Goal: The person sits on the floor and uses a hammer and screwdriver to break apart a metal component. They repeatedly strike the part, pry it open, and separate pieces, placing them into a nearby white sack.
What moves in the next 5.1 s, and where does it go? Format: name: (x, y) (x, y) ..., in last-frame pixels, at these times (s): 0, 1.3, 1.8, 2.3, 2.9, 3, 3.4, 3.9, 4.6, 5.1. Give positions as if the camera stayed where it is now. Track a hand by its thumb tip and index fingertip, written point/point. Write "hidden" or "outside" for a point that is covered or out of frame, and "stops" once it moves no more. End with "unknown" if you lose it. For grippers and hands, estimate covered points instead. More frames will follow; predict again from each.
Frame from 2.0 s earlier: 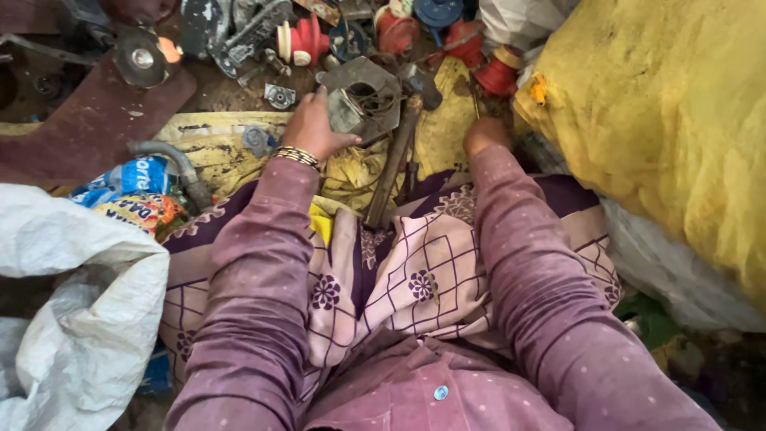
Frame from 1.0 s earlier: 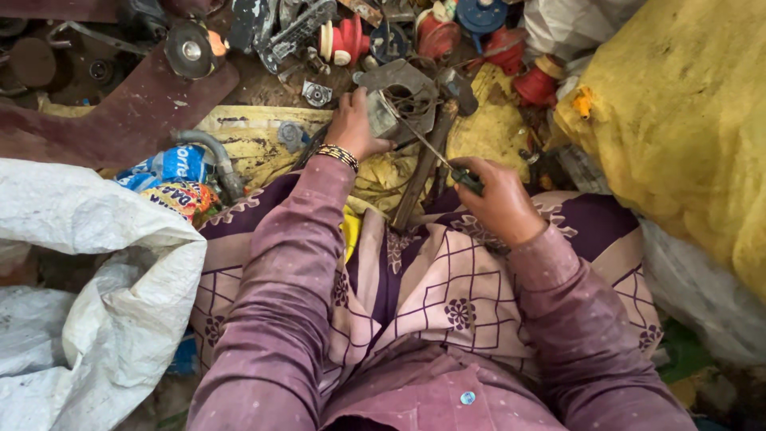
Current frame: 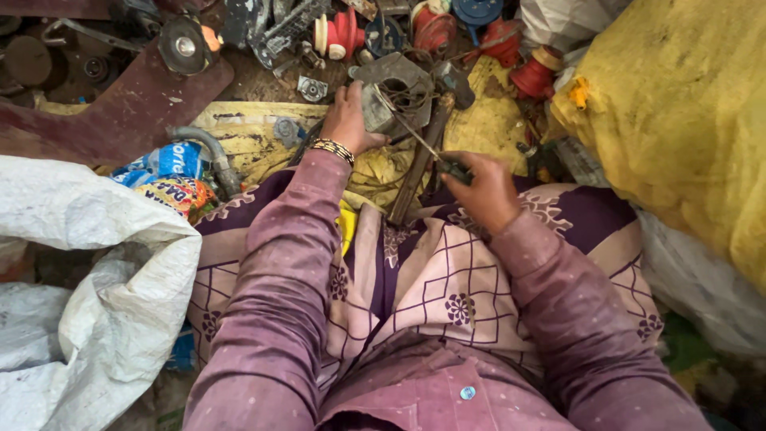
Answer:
green-handled screwdriver: (429, 147) (399, 134) (455, 144) (441, 144) (446, 146) (445, 147) (434, 143) (420, 149) (406, 133) (465, 110)
left hand: (384, 143)/(355, 79) (380, 127)/(361, 87) (392, 149)/(366, 85) (387, 149)/(367, 85) (389, 150)/(366, 87) (390, 150)/(366, 86) (388, 148)/(366, 85) (381, 146)/(358, 82) (382, 142)/(354, 84) (390, 145)/(358, 82)
right hand: (443, 177)/(444, 154) (395, 154)/(399, 132) (472, 169)/(469, 144) (459, 172)/(455, 146) (462, 171)/(458, 147) (461, 171)/(457, 146) (454, 172)/(454, 150) (434, 186)/(436, 163) (414, 160)/(418, 138) (461, 132)/(469, 117)

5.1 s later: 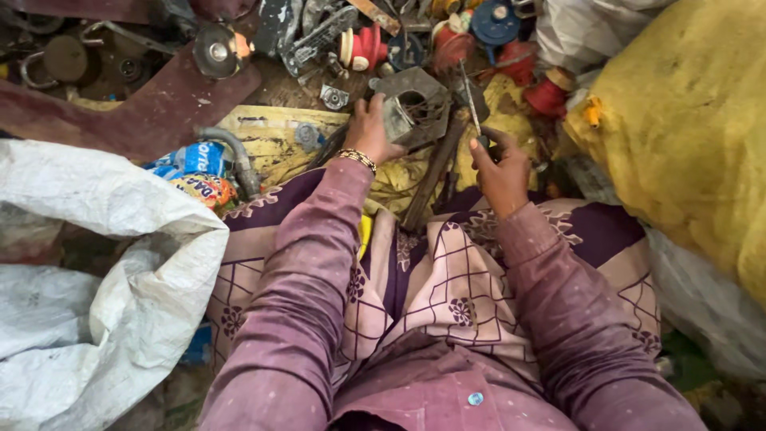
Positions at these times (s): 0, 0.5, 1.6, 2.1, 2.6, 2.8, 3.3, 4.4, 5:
grey metal motor stator with wires: (396, 119) (389, 122) (390, 116) (362, 57) (396, 107) (397, 108) (396, 104) (399, 93) (383, 107)
green-handled screwdriver: (476, 122) hidden (493, 147) stops
left hand: (403, 152)/(376, 91) (377, 119)/(353, 95) (395, 150)/(372, 96) (399, 91)/(348, 35) (402, 133)/(391, 79) (401, 135)/(393, 84) (402, 134)/(385, 89) (413, 119)/(390, 67) (375, 105)/(375, 72)
right hand: (473, 141)/(481, 128) (513, 163)/(526, 136) (440, 188)/(447, 165) (437, 188)/(445, 162) (436, 188)/(441, 165) (437, 191)/(444, 169) stops

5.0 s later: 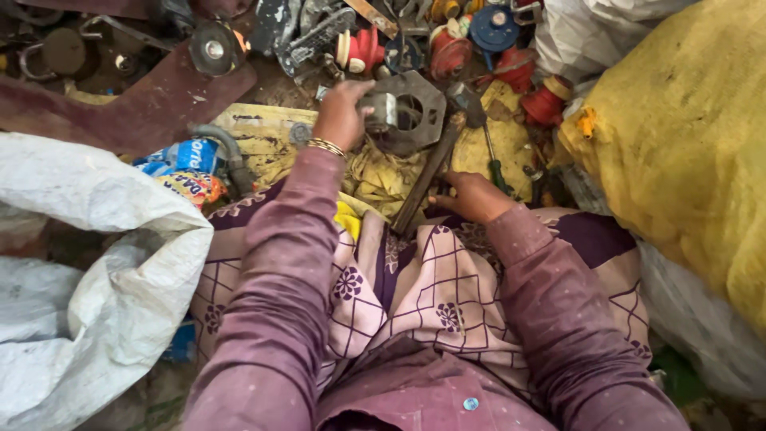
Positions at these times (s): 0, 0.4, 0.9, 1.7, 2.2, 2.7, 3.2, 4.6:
grey metal motor stator with wires: (379, 111) (378, 106) (320, 73) (397, 110) (388, 120) (383, 119) (383, 119) (376, 126)
wooden-handled hammer: (437, 158) (437, 158) (437, 158) (437, 158) (433, 160) (461, 152) (430, 155) (426, 167)
left hand: (372, 109)/(371, 75) (395, 119)/(336, 67) (345, 109)/(306, 38) (418, 140)/(414, 82) (395, 153)/(373, 91) (393, 148)/(371, 92) (390, 145)/(375, 99) (385, 155)/(375, 98)
right hand: (432, 201)/(440, 178) (434, 200)/(440, 178) (431, 200)/(435, 176) (435, 183)/(448, 165) (433, 154)/(447, 150) (442, 148)/(447, 148) (413, 163)/(428, 156) (412, 156)/(418, 175)

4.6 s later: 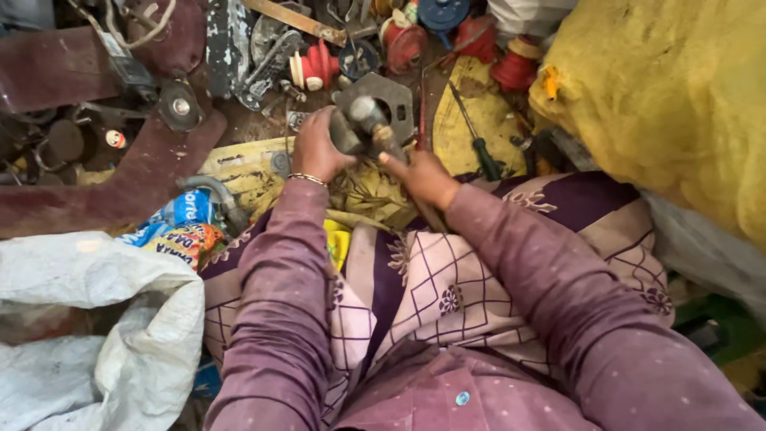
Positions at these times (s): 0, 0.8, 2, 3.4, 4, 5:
wooden-handled hammer: (399, 159) (423, 159) (419, 141) (455, 125) (418, 138) (486, 125)
left hand: (360, 157)/(336, 105) (344, 152)/(327, 111) (365, 147)/(329, 94) (370, 160)/(339, 100) (360, 164)/(338, 127) (369, 161)/(347, 110)
right hand: (380, 152)/(394, 169) (414, 129)/(409, 158) (402, 146)/(410, 159) (454, 110)/(447, 133) (402, 145)/(415, 160) (500, 93)/(470, 121)

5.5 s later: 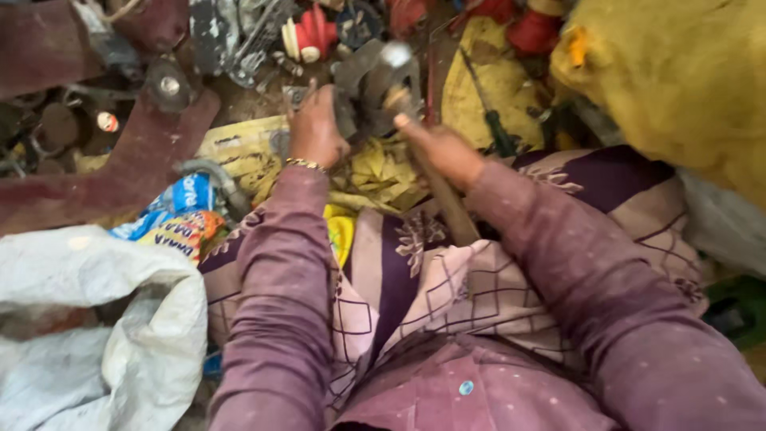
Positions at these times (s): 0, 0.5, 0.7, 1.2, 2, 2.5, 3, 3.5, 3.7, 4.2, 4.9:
grey metal motor stator with wires: (342, 113) (335, 110) (345, 109) (329, 112) (339, 122) (331, 122) (350, 117) (337, 96) (344, 92) (332, 95) (243, 72)
wooden-handled hammer: (420, 141) (399, 144) (425, 117) (403, 151) (418, 122) (388, 159) (490, 105) (464, 108) (499, 75) (461, 114) (471, 95)
left hand: (349, 142)/(330, 89) (350, 134)/(331, 82) (355, 144)/(330, 91) (343, 130)/(328, 89) (346, 146)/(323, 97) (347, 133)/(332, 96) (358, 141)/(338, 100) (356, 129)/(319, 69) (362, 121)/(321, 56) (356, 118)/(307, 55) (234, 82)/(232, 59)
right hand: (404, 118)/(410, 153) (396, 131)/(409, 140) (417, 104)/(419, 132) (390, 121)/(393, 156) (418, 102)/(412, 143) (378, 133)/(389, 159) (431, 103)/(414, 118) (473, 75)/(448, 104) (497, 79)/(465, 105) (448, 119)/(436, 130) (457, 73)/(458, 93)

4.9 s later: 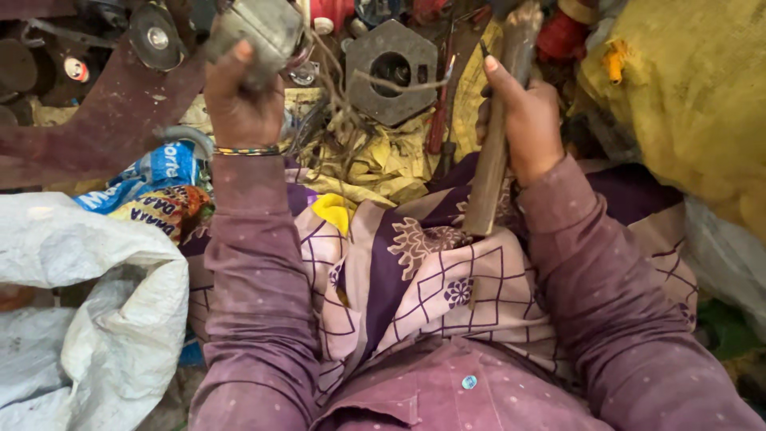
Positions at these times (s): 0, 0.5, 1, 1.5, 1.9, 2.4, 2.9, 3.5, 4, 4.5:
grey metal motor stator with wires: (259, 36) (398, 126) (361, 105) (355, 106) (365, 96) (364, 90) (364, 91) (355, 96) (339, 97) (347, 100)
wooden-handled hammer: (505, 96) (498, 115) (493, 114) (492, 114) (488, 117) (452, 114) (491, 82) (506, 102) (408, 134) (406, 134)
left hand: (249, 47)/(246, 18) (418, 152)/(401, 68) (363, 78)/(344, 58) (388, 124)/(345, 56) (377, 135)/(349, 56) (378, 125)/(344, 63) (378, 127)/(345, 66) (362, 128)/(346, 74) (347, 129)/(326, 72) (363, 134)/(346, 72)
right hand: (494, 70)/(490, 91) (491, 77)/(492, 95) (487, 73)/(490, 101) (485, 75)/(488, 99) (474, 91)/(474, 99) (422, 142)/(430, 116) (480, 90)/(473, 106) (525, 67)/(490, 91) (399, 137)/(407, 150) (397, 124)/(402, 145)

